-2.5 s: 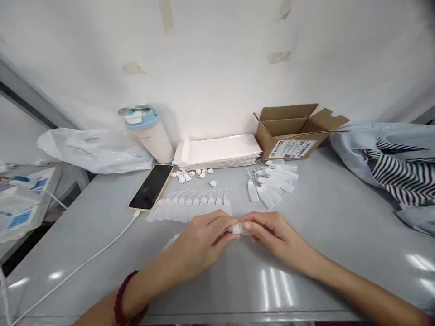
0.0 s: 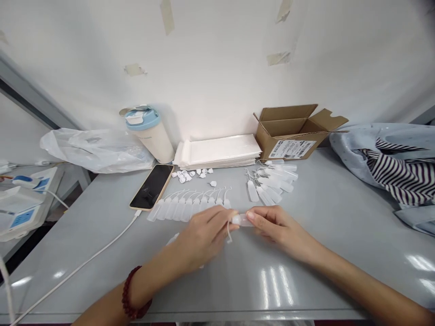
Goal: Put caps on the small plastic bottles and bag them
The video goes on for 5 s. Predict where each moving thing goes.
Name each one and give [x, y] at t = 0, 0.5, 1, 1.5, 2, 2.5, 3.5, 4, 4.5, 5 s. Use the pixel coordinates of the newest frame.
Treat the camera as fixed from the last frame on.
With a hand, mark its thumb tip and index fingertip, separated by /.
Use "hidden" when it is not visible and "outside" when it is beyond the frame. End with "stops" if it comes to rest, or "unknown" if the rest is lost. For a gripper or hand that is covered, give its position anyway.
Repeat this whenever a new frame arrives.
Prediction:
small translucent plastic bottle: [245, 220] [261, 190] [255, 195] stops
small translucent plastic bottle: [201, 257] [201, 257] [201, 257] [200, 252] [206, 249] [234, 240] [248, 224] [246, 219] [245, 221] [248, 223]
small white needle cap: [231, 219] [253, 181] [253, 184] stops
small white needle cap: [213, 184] [213, 184] [215, 182] [207, 188] [201, 190] [199, 190] [228, 214] [231, 216] [232, 218] [235, 222]
left hand: [232, 224]/[238, 221] [209, 184]/[215, 182] [215, 182]/[216, 186] [209, 190]/[207, 188] [208, 191]/[207, 189] [208, 190]/[207, 189] [232, 216]/[236, 218] [234, 214]/[232, 227] [235, 219]/[239, 221] [238, 220]/[232, 237]
right hand: [245, 214]/[256, 235] [261, 187]/[259, 184] [237, 228]/[239, 233] [194, 247]/[211, 261] [209, 253]/[227, 262] [239, 246]/[248, 254] [247, 220]/[255, 239] [243, 226]/[239, 218] [244, 217]/[248, 237] [245, 227]/[242, 227]

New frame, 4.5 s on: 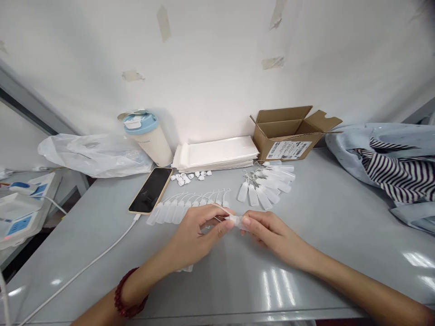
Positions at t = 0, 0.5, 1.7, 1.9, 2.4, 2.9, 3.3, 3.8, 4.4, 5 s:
small translucent plastic bottle: [242, 223] [245, 225] [243, 221] [244, 218] [243, 222] [244, 224] [242, 216] [263, 193] [264, 198] [264, 198]
small translucent plastic bottle: [188, 269] [188, 269] [188, 269] [188, 269] [188, 269] [188, 269] [188, 269] [188, 269] [188, 269] [186, 255]
small white needle cap: [230, 220] [232, 224] [230, 222] [229, 218] [231, 222] [229, 223] [229, 216] [256, 183] [257, 189] [257, 189]
small white needle cap: hidden hidden hidden hidden hidden hidden hidden [183, 181] [183, 182] [192, 182]
left hand: [233, 221]/[237, 223] [236, 222]/[231, 239] [229, 229]/[233, 230] [229, 222]/[233, 221] [232, 218]/[227, 244] [231, 225]/[221, 246] [228, 220]/[227, 220] [181, 183]/[183, 180] [186, 184]/[184, 178] [197, 182]/[199, 181]
right hand: [242, 218]/[247, 238] [244, 228]/[241, 229] [244, 215]/[241, 230] [244, 218]/[236, 216] [253, 223]/[238, 217] [251, 229]/[238, 218] [242, 215]/[235, 220] [260, 185]/[257, 181] [234, 234]/[241, 248] [191, 247]/[205, 265]

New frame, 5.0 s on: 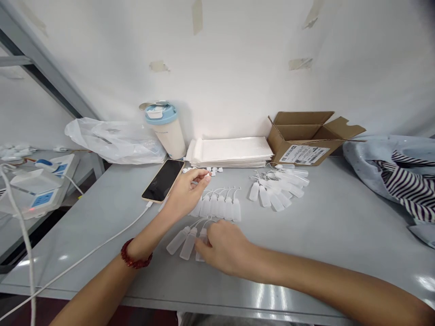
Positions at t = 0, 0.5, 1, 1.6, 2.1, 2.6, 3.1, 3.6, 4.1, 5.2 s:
small translucent plastic bottle: [202, 244] [242, 238] [265, 218] [260, 215] [261, 217] [263, 218] [262, 217] [263, 217] [261, 218] [285, 185]
small white needle cap: [206, 177] [217, 182] [241, 206] [243, 213] [243, 215] [246, 217] [242, 215] [242, 215] [242, 218] [272, 177]
left hand: [211, 176]/[212, 176] [219, 181]/[221, 176] [244, 203]/[248, 205] [248, 215]/[247, 213] [248, 220]/[248, 212] [238, 222]/[254, 222] [246, 212]/[245, 224] [245, 217]/[236, 235] [247, 220]/[243, 232] [206, 182]/[211, 177]
right hand: [200, 240]/[213, 259] [238, 246]/[251, 253] [258, 220]/[254, 230] [257, 216]/[252, 231] [258, 212]/[268, 232] [257, 211]/[259, 231] [253, 219]/[247, 218] [258, 217]/[252, 221] [257, 220]/[249, 219] [279, 181]/[274, 179]

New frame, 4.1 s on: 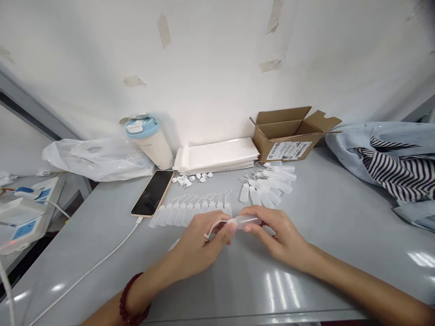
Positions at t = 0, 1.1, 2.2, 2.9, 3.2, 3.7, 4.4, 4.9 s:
small translucent plastic bottle: [246, 222] [269, 185] [266, 186] [266, 186] [266, 186] hidden hidden hidden
small translucent plastic bottle: [182, 257] [182, 257] [182, 257] [194, 254] [204, 262] [239, 213] [242, 214] [240, 218]
small white needle cap: [231, 223] [258, 177] [255, 178] [255, 178] [255, 178] hidden hidden hidden
small white needle cap: hidden hidden [190, 187] [191, 186] [197, 187] [216, 205] [225, 210] [224, 212]
left hand: [235, 224]/[233, 237] [195, 189]/[199, 184] [192, 190]/[195, 190] [197, 188]/[195, 184] [202, 189]/[201, 184] [217, 208]/[216, 200] [227, 210]/[223, 207] [228, 217]/[225, 213]
right hand: [244, 224]/[238, 223] [264, 181]/[260, 179] [213, 246]/[216, 249] [191, 260]/[205, 270] [202, 268]/[221, 279] [239, 217]/[241, 217] [242, 217]/[245, 215] [236, 222]/[244, 220]

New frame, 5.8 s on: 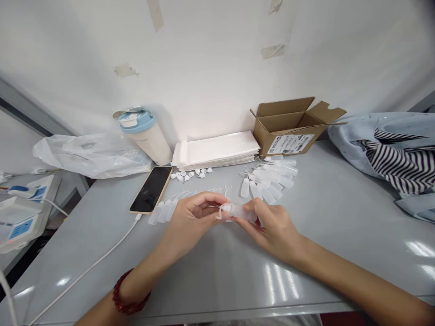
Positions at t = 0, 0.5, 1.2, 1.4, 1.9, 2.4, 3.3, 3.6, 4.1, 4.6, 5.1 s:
small white needle cap: [224, 210] [226, 210] [225, 210] [225, 212] [226, 213] [225, 216] [226, 215] [227, 215] [227, 216] [230, 217] [229, 219]
left hand: [230, 213]/[228, 205] [231, 216]/[231, 211] [231, 216]/[234, 209] [231, 217]/[233, 211] [227, 216]/[235, 212] [229, 211]/[222, 235] [230, 210]/[223, 239] [229, 219]/[230, 220] [230, 216]/[223, 243] [232, 221]/[230, 228] [232, 222]/[232, 234]
right hand: [239, 218]/[247, 220] [242, 215]/[246, 221] [238, 218]/[247, 219] [236, 219]/[246, 218] [234, 221]/[245, 216] [237, 224]/[242, 222] [240, 221]/[244, 222] [235, 217]/[245, 219] [237, 222]/[240, 215] [239, 207]/[244, 218] [242, 221]/[238, 217]

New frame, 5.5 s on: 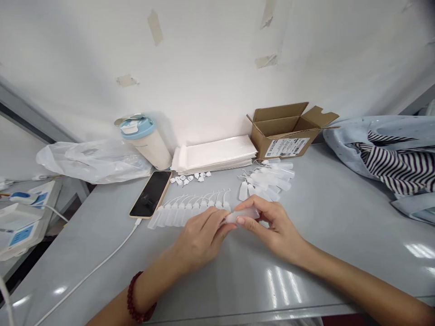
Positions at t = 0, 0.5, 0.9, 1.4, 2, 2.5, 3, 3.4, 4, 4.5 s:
small translucent plastic bottle: [244, 216] [271, 166] [279, 170] stops
small translucent plastic bottle: [169, 255] [169, 255] [169, 255] [169, 255] [163, 265] [194, 266] [239, 205] [235, 209] [228, 219] [229, 215]
small white needle cap: [228, 219] [257, 164] [265, 164] hidden hidden hidden hidden hidden hidden hidden
small white needle cap: hidden hidden hidden [202, 178] [199, 182] [195, 187] [196, 191] [203, 197] [213, 204] [216, 212]
left hand: [230, 226]/[232, 221] [210, 203]/[212, 193] [197, 191]/[199, 188] [200, 181]/[204, 180] [199, 184]/[200, 183] [197, 188]/[196, 187] [197, 190]/[199, 189] [206, 198]/[206, 197] [212, 205]/[220, 202] [218, 213]/[223, 210]
right hand: [238, 217]/[236, 215] [268, 168]/[264, 162] [273, 165]/[266, 164] [246, 199]/[240, 200] [158, 253]/[177, 260] [193, 271]/[211, 278] [240, 208]/[236, 198] [240, 214]/[231, 194] [237, 225]/[225, 208] [239, 220]/[226, 208]

